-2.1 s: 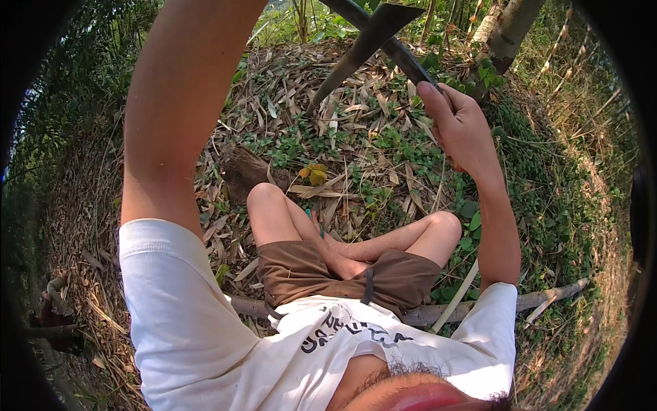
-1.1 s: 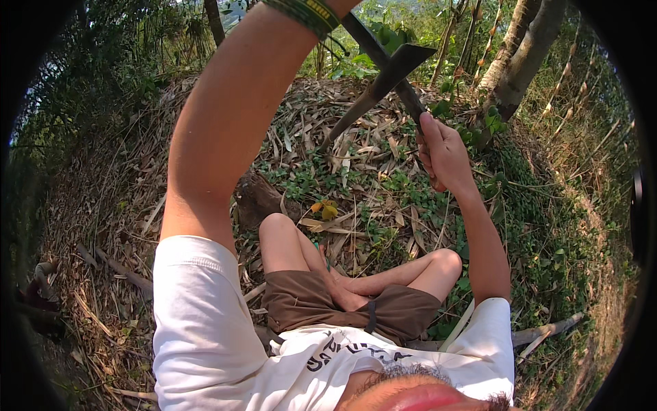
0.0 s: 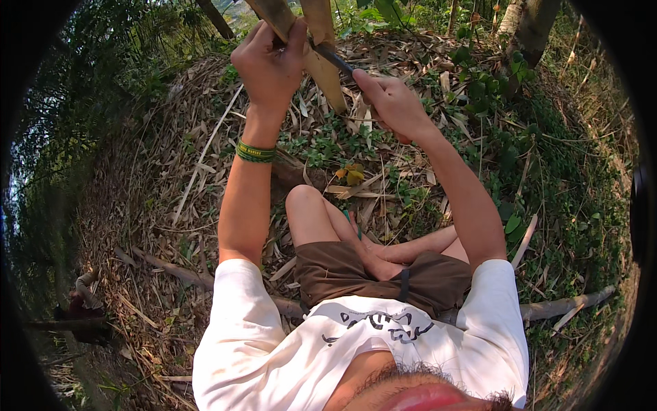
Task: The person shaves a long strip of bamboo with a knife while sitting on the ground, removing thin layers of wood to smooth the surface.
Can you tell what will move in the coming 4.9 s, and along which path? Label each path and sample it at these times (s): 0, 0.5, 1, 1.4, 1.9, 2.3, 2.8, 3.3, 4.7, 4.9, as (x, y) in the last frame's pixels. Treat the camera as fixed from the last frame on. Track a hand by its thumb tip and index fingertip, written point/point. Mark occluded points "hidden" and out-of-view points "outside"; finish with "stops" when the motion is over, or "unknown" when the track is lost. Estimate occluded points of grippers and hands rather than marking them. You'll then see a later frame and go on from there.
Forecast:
machete with reddish wooden handle: (339, 64) (371, 57) (387, 29) (324, 29) (305, 48) (321, 8) outside (343, 43) (385, 121) (390, 114)
wide split bamboo strip: (313, 57) (362, 45) (366, 6) (392, 88) stops
left hand: (307, 27)/(294, 31) (372, 11)/(357, 4) outside (314, 68)/(291, 68) (287, 67)/(266, 75) outside outside (323, 55)/(298, 67) (371, 126)/(350, 129) (379, 130)/(358, 136)
right hand: (357, 75)/(372, 110) (376, 76)/(378, 98) (353, 68)/(343, 83) (307, 61)/(287, 74) (383, 9)/outside unknown

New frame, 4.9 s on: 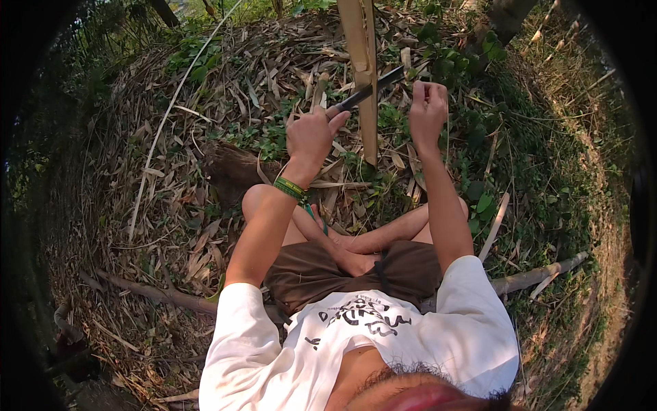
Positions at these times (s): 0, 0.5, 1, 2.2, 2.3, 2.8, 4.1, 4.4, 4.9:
machete with reddish wooden handle: (359, 97) (406, 116) (370, 136) (381, 140) (365, 144) (380, 151) (365, 150) (374, 154) (359, 161)
wide split bamboo strip: (361, 67) (361, 67) (342, 58) (352, 95) (334, 86) (344, 87) (306, 89) (372, 122) (363, 117)
left hand: (347, 115)/(322, 121) (413, 47)/(383, 34) (373, 13)/(365, 27) (364, 21)/(360, 26) (317, 13)/(324, 18) (344, 15)/(349, 21) (268, 23)/(279, 23) outside/(383, 11) outside
right hand: (410, 89)/(408, 89) (384, 135)/(382, 146) (361, 180)/(374, 180) (389, 168)/(400, 166) (366, 169)/(374, 170) (386, 174)/(392, 172) (370, 157)/(374, 167) (379, 158)/(382, 177) (358, 170)/(362, 185)

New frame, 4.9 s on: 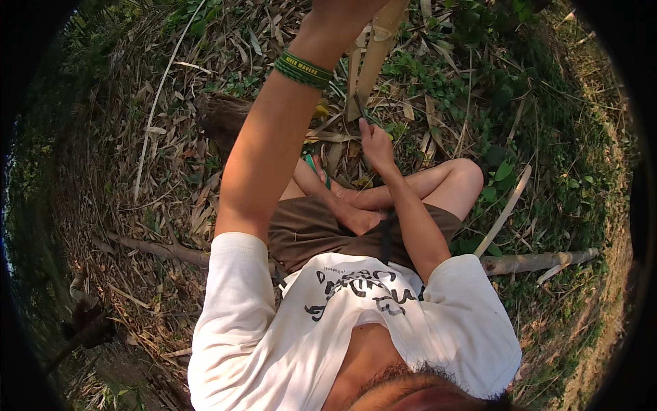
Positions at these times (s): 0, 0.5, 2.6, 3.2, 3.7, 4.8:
machete with reddish wooden handle: (361, 111) (339, 111) (340, 109) (340, 109) (340, 109) (351, 106)
wide split bamboo strip: (355, 62) (301, 32) (266, 32) (206, 32) (182, 89) (326, 35)
narrow split bamboo strip: (380, 43) (380, 43) (342, 28) (338, 38) (370, 57) (441, 67)
right hand: (360, 121)/(365, 136) (336, 128)/(341, 134) outside outside outside (351, 109)/(355, 127)

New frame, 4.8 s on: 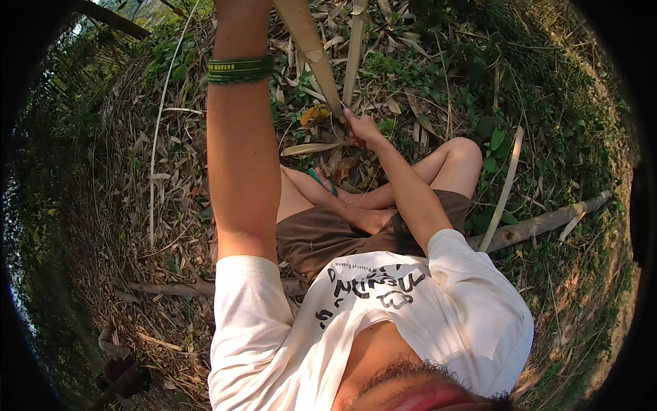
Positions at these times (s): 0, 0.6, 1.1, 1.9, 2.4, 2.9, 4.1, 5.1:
machete with reddish wooden handle: (345, 111) (354, 118) (350, 104) (363, 119) (347, 133) (315, 114) (359, 138) (290, 189)
wide split bamboo strip: (308, 43) (310, 36) (207, 66) (263, 38) (201, 131) (159, 187) (146, 291) (290, 224)
right hand: (346, 115)/(353, 132) (349, 136)/(357, 137) (370, 132)/(379, 134) (361, 132)/(360, 147) (342, 137)/(343, 141) (314, 103)/(305, 106) (366, 137)/(369, 138) (346, 224)/(355, 217)

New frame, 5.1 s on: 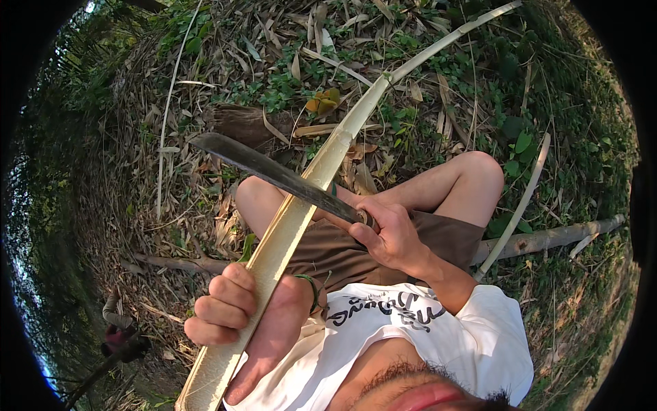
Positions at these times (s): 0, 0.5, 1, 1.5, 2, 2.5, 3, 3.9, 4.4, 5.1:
machete with reddish wooden handle: (293, 183) (322, 117) (275, 138) (301, 129) (345, 90) (321, 130) (353, 98) (334, 110) (320, 75) (361, 133)
wide split bamboo strip: (287, 228) (283, 174) (269, 166) (277, 164) (278, 167) (271, 200) (248, 161) (217, 127) (194, 86) (152, 168)
left hand: (230, 405)/(232, 335) (226, 319)/(243, 230) (213, 292)/(228, 195) (218, 298)/(235, 205) (216, 295)/(233, 207) (183, 399)/(192, 315) (126, 373)/(137, 266) (78, 299)/(111, 190) (43, 214)/(98, 112) (85, 379)/(67, 284)
right hand: (353, 225)/(363, 214) (356, 158)/(373, 160) (342, 150)/(356, 157) (357, 146)/(366, 158) (369, 125)/(376, 139) (360, 154)/(368, 163) (372, 123)/(375, 139) (366, 111)/(377, 127) (347, 95)/(357, 115) (366, 131)/(359, 146)

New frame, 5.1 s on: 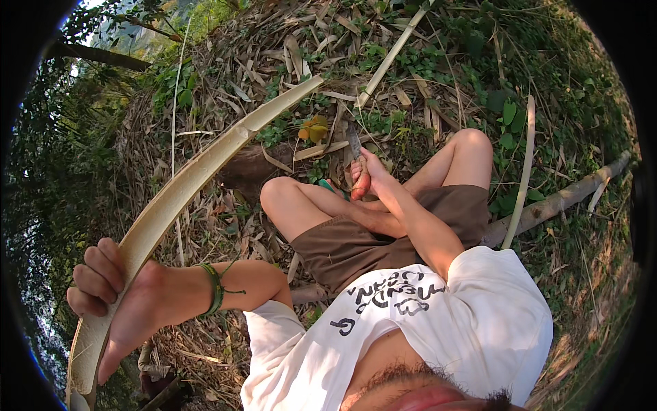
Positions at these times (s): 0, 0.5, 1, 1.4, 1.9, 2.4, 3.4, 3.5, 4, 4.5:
machete with reddish wooden handle: (355, 147) (346, 18) (372, 124) (321, 34) (335, 97) (342, 36) (341, 106) (333, 106) (295, 64) (257, 98)
wide split bamboo strip: (169, 203) (177, 219) (189, 214) (170, 218) (215, 219) (207, 175) (295, 189) (293, 186) (183, 178) (218, 209)
narrow split bamboo strip: (393, 53) (393, 49) (389, 56) (386, 28) (385, 45) (297, 1) stops
left hand: (114, 392)/(100, 306) outside/(135, 377) outside/(132, 362) outside/(142, 376) outside/(145, 393) (113, 345)/(130, 246) (226, 332)/(241, 269) (231, 335)/(248, 273) (125, 324)/(156, 155) (178, 330)/(188, 224)
right hand: (360, 145)/(356, 160) (346, 26)/(343, 44) (366, 128)/(365, 143) (320, 43)/(326, 60) (339, 90)/(342, 100) (341, 67)/(354, 76) (367, 137)/(378, 160) (365, 139)/(377, 162) (351, 134)/(356, 165) (329, 177)/(336, 200)

